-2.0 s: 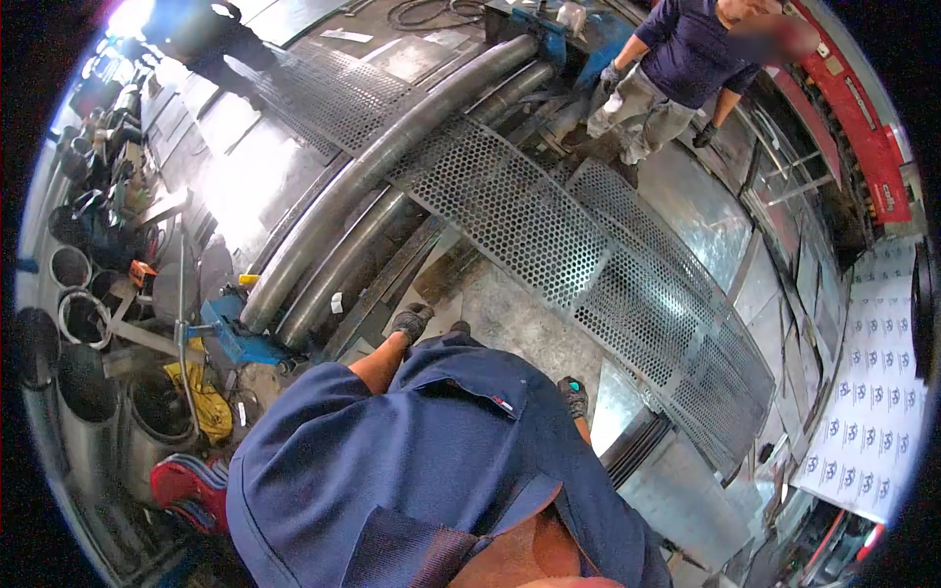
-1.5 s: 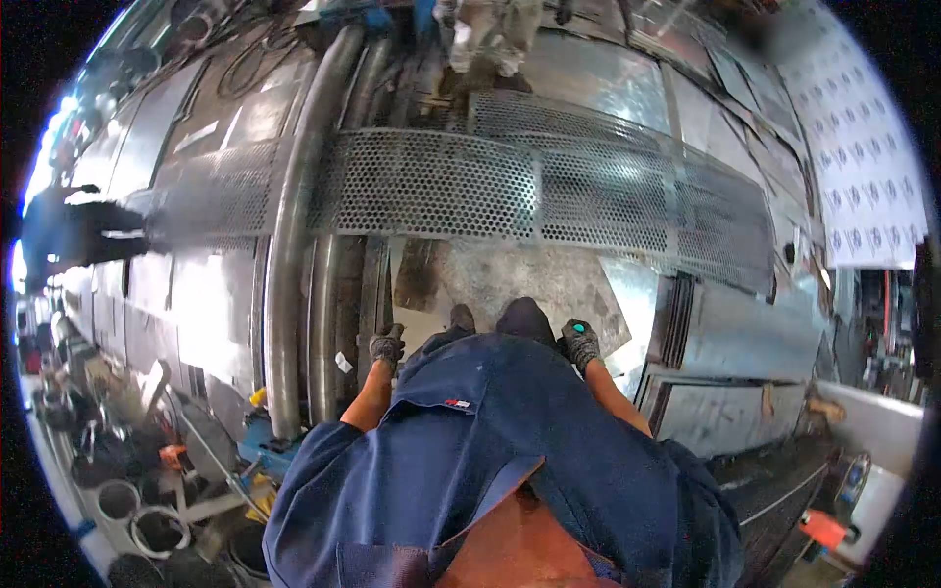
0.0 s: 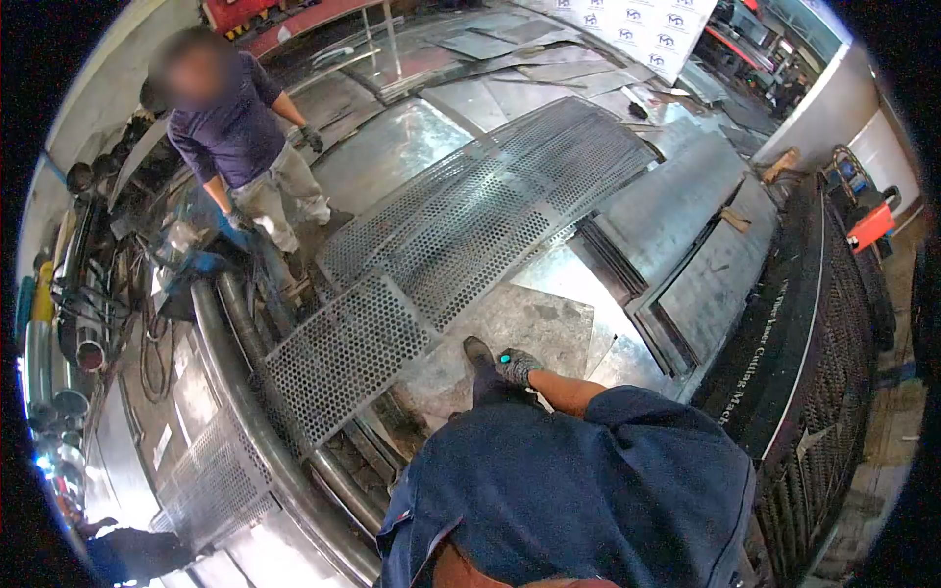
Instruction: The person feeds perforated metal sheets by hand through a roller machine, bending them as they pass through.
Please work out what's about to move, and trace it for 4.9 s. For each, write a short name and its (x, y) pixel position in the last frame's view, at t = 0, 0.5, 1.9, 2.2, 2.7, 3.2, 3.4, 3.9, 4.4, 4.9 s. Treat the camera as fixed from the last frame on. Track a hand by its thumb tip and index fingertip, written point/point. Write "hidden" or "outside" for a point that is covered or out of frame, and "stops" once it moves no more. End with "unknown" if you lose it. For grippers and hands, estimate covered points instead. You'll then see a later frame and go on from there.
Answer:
teal marker pen: (504, 359) (508, 361) (489, 355) (484, 354) (484, 356) (478, 356) (477, 356) (482, 354) (485, 357) (492, 354)
left hand: (411, 465)/(399, 454) (411, 464)/(398, 452) (397, 473)/(402, 473) (396, 474)/(401, 475) (390, 473)/(396, 474) stops
right hand: (496, 364)/(502, 362) (501, 370)/(505, 363) (476, 372)/(477, 369) (472, 371)/(473, 368) (464, 373)/(465, 369) (459, 373)/(460, 369) (457, 373)/(458, 369) (460, 372)/(461, 368) (470, 372)/(470, 367) (484, 367)/(484, 363)

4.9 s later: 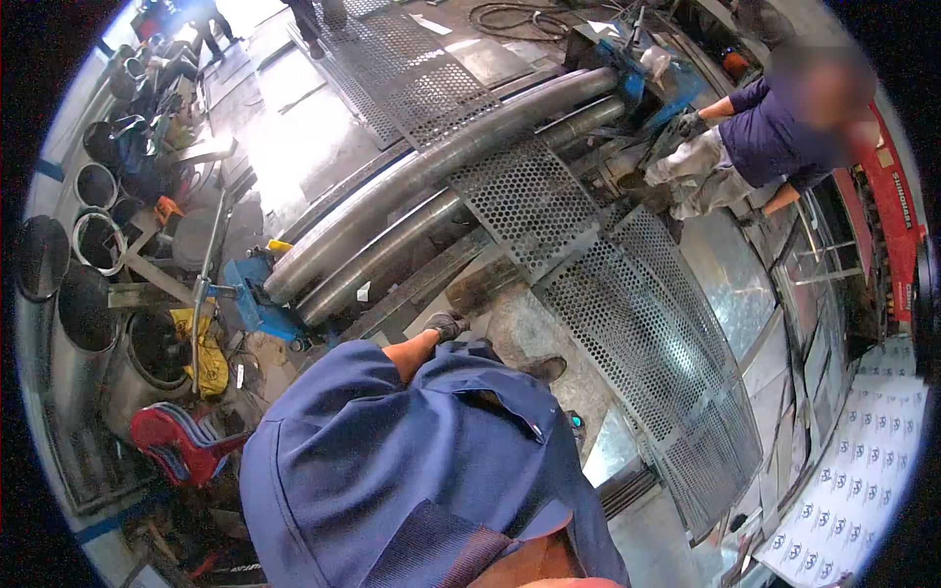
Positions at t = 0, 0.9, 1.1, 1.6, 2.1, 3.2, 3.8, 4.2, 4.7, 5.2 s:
teal marker pen: (576, 422) (575, 427) (575, 428) (577, 430) (578, 429) (575, 436) (575, 439) (580, 436) (587, 447) (606, 473)
left hand: (468, 324)/(464, 325) (473, 334)/(468, 333) (477, 336)/(472, 336) (473, 342)/(470, 335) (475, 340)/(470, 340) (475, 338)/(472, 336) (488, 336)/(485, 333) (487, 339)/(482, 335) (492, 336)/(490, 334) (529, 350)/(525, 347)
right hand: (565, 414)/(568, 413) (567, 418)/(566, 419) (566, 419)/(566, 420) (570, 420)/(568, 420) (572, 419)/(567, 423) (570, 425)/(568, 425) (568, 427)/(570, 428) (575, 426)/(573, 427) (585, 437)/(581, 438) (609, 466)/(601, 471)

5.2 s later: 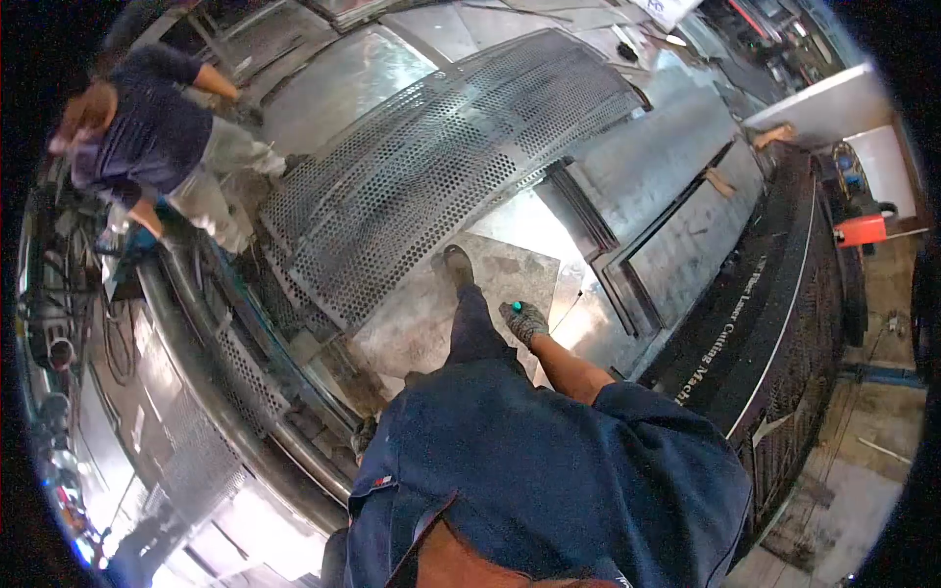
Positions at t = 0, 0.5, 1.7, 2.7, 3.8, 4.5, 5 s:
perforated metal sheet: (482, 140) (482, 140) (419, 216) (406, 192) (438, 175) (421, 182) (410, 189)
teal marker pen: (516, 306) (530, 212) (454, 228) (429, 236) (486, 187) (465, 200) (450, 216)
left hand: (370, 411)/(370, 409) (400, 242)/(398, 248) (469, 251)/(477, 260) (393, 221)/(403, 218) (339, 275)/(347, 266) (350, 310)/(344, 328) (310, 335)/(320, 321)
right hand: (503, 307)/(514, 310) (525, 206)/(520, 214) (449, 224)/(443, 223) (430, 230)/(433, 230) (485, 173)/(482, 176) (457, 183)/(458, 194) (443, 200)/(441, 211)

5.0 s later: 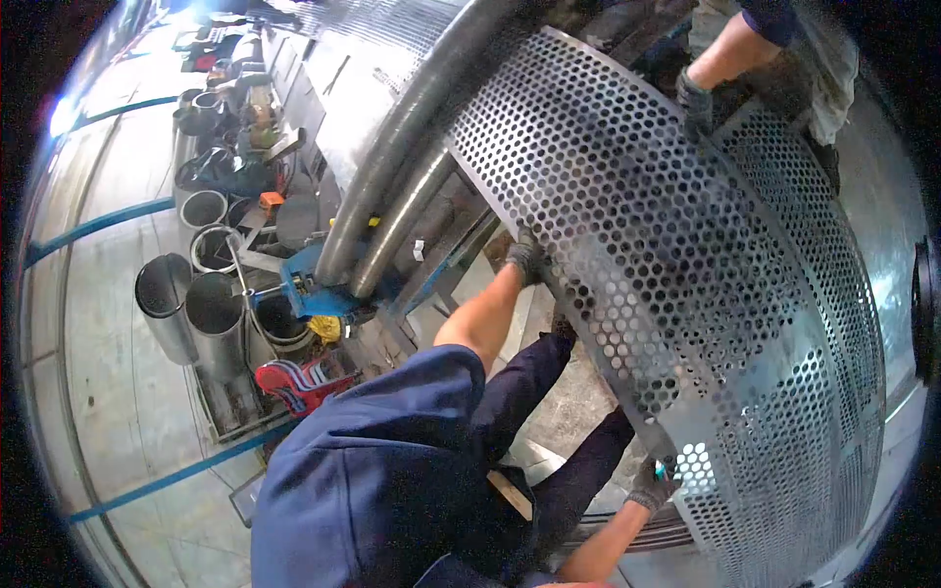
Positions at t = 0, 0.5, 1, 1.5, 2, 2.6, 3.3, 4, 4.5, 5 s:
perforated metal sheet: (743, 375) (742, 328) (722, 349) (721, 348) (695, 238) (717, 356) (696, 293) (709, 345) (686, 347) (707, 353)
teal marker pen: (660, 470) (661, 392) hidden hidden hidden hidden hidden hidden (615, 500) (653, 519)
left hand: (526, 220)/(555, 228) (495, 356)/(485, 347) (472, 438)/(479, 427) (398, 413)/(410, 410) (401, 358)/(415, 362) (422, 448)/(432, 446) (387, 392)/(401, 387) (340, 377)/(359, 370) (386, 438)/(400, 436) (441, 414)/(453, 396)
right hand: (685, 469)/(677, 455) (662, 382)/(653, 377) (755, 430)/(742, 441) (655, 464)/(666, 463) (636, 219)/(650, 241) (631, 481)/(657, 471) (609, 335)/(644, 326) (633, 418)/(661, 416) (619, 467)/(617, 481) (683, 515)/(653, 522)

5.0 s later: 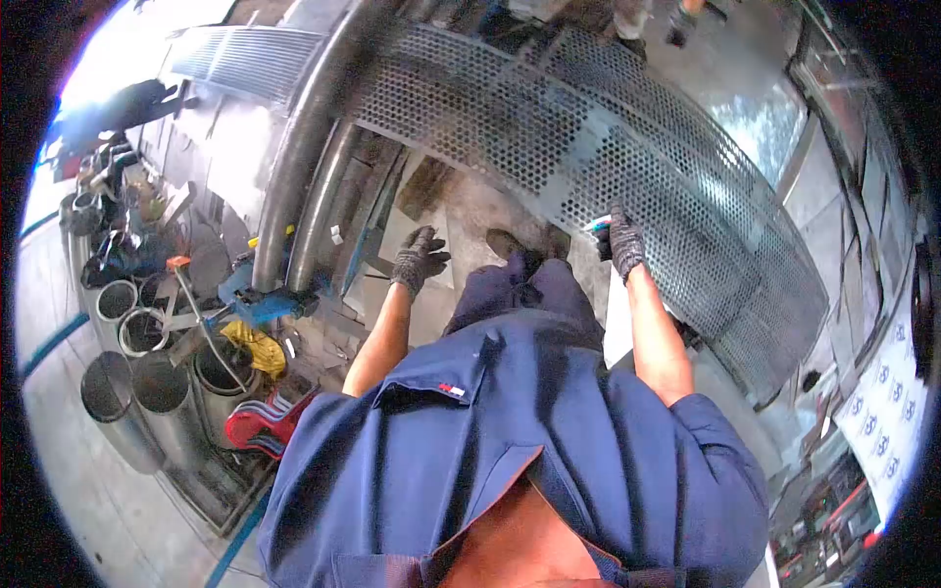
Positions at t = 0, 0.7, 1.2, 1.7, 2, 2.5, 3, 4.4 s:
perforated metal sheet: (576, 159) (490, 134) stops
teal marker pen: (598, 223) (600, 146) (577, 131) (578, 127) (577, 127) (557, 145) (544, 215) (629, 352)
left hand: (431, 230)/(431, 229) (474, 286)/(474, 293) (482, 289)/(480, 293) (490, 271)/(486, 278) (488, 271)/(485, 278) (481, 274)/(481, 280) (448, 255)/(449, 258) (421, 340)/(424, 335)
right hand: (611, 205)/(601, 228) (591, 139)/(593, 145) (565, 129)/(575, 132) (568, 122)/(576, 127) (565, 122)/(577, 127) (547, 139)/(554, 146) (529, 216)/(535, 224) (615, 353)/(615, 352)

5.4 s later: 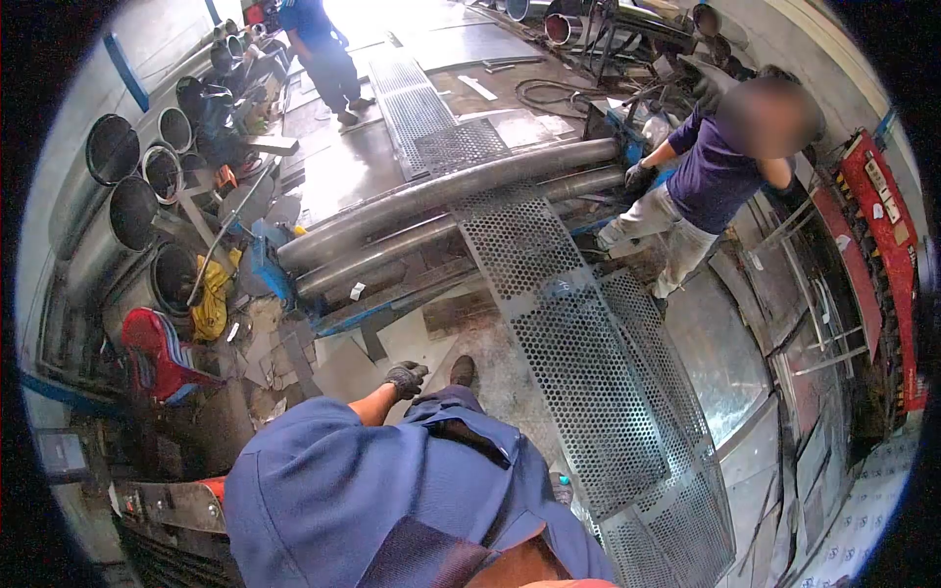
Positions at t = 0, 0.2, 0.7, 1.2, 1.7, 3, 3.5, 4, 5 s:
teal marker pen: (563, 479) (566, 476) (570, 469) (573, 472) (571, 476) (575, 479) (574, 483) (576, 484) (581, 491)
left hand: (428, 368)/(426, 372) (432, 366)/(430, 370) (427, 377)/(425, 379) (435, 381)/(433, 383) (438, 386)/(434, 387) (446, 395)/(442, 396) (449, 399)/(445, 399) (453, 404)/(450, 404) (459, 416)/(454, 415)
right hand: (548, 474)/(546, 479) (556, 468)/(549, 472) (562, 460)/(556, 464) (564, 464)/(561, 467) (561, 467)/(555, 472) (566, 474)/(563, 473) (565, 477)/(565, 475) (564, 477)/(567, 476) (572, 485)/(569, 488)

